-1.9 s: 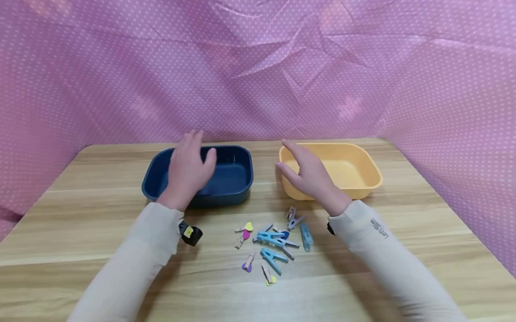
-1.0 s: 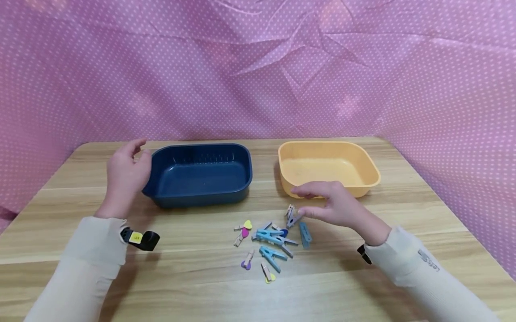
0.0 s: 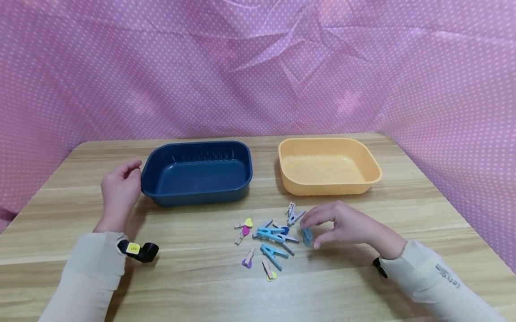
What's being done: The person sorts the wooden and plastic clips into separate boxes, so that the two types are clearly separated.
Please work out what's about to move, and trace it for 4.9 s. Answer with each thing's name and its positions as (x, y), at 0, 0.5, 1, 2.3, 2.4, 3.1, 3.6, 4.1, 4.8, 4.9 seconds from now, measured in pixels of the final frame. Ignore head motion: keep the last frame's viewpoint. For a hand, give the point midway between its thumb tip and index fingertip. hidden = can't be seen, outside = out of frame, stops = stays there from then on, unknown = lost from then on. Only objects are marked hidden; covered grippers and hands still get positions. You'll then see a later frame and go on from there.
light blue plastic clothespin: (307, 236) (307, 236) (306, 236) (304, 235) (302, 232) (300, 217) (287, 200) (269, 180) (248, 163) (245, 162)
right hand: (303, 237) (302, 237) (302, 238) (303, 234) (302, 232) (301, 213) (289, 194) (271, 174) (251, 157) (249, 156)

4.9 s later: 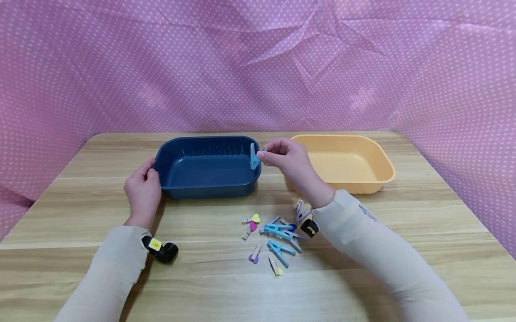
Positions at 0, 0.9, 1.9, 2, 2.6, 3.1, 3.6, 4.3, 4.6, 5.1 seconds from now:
light blue plastic clothespin: (254, 157) (225, 179) stops
right hand: (258, 151) (242, 146) (251, 152) (253, 154) (273, 161) (280, 175) (278, 197) (274, 220) (274, 227) (273, 232)

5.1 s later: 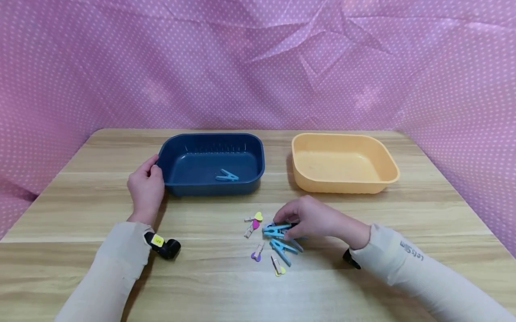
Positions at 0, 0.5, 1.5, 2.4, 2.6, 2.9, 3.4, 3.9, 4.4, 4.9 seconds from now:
light blue plastic clothespin: (276, 230) (277, 237) (277, 234) (278, 214) (278, 207) (279, 197) (278, 183) (272, 172) (261, 160) (248, 151)
right hand: (274, 230) (276, 233) (276, 225) (279, 205) (281, 199) (282, 189) (283, 176) (278, 165) (267, 154) (254, 144)

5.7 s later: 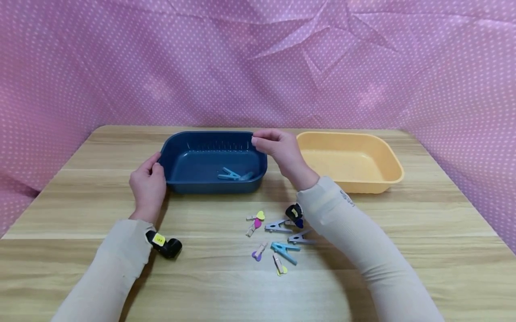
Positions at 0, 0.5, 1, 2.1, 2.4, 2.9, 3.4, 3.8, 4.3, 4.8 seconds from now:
lavender-gray plastic clothespin: (308, 213) (308, 213) (308, 213) (308, 213) (308, 213) (308, 213) (308, 213) (308, 213) (312, 203) (311, 207)
right hand: (250, 137) (259, 133) (266, 142) (283, 170) (288, 179) (301, 191) (307, 200) (312, 200) (314, 198) (312, 206)

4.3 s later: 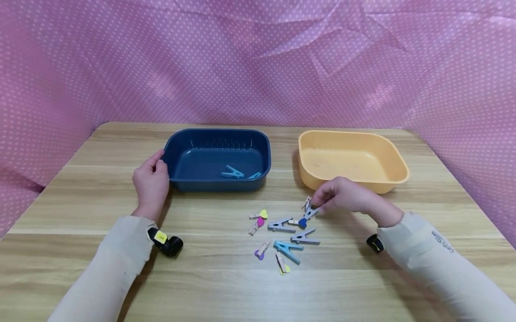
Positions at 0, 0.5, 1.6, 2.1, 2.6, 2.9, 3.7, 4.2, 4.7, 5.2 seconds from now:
lavender-gray plastic clothespin: (311, 212) (309, 216) (305, 213) (302, 205) (303, 192) (305, 184) (299, 165) (286, 154) (268, 147) (256, 150)
right hand: (313, 208) (310, 215) (307, 213) (306, 206) (305, 195) (308, 186) (300, 169) (287, 157) (269, 149) (257, 150)

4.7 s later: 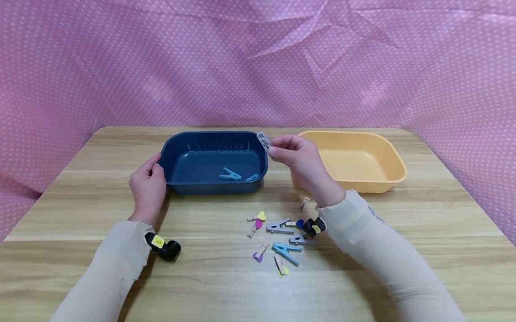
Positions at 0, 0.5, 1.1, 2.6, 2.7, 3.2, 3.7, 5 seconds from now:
lavender-gray plastic clothespin: (265, 144) (254, 148) (238, 170) stops
right hand: (266, 146) (254, 148) (250, 154) (285, 183) (288, 186) (297, 207) (304, 224) (304, 241)

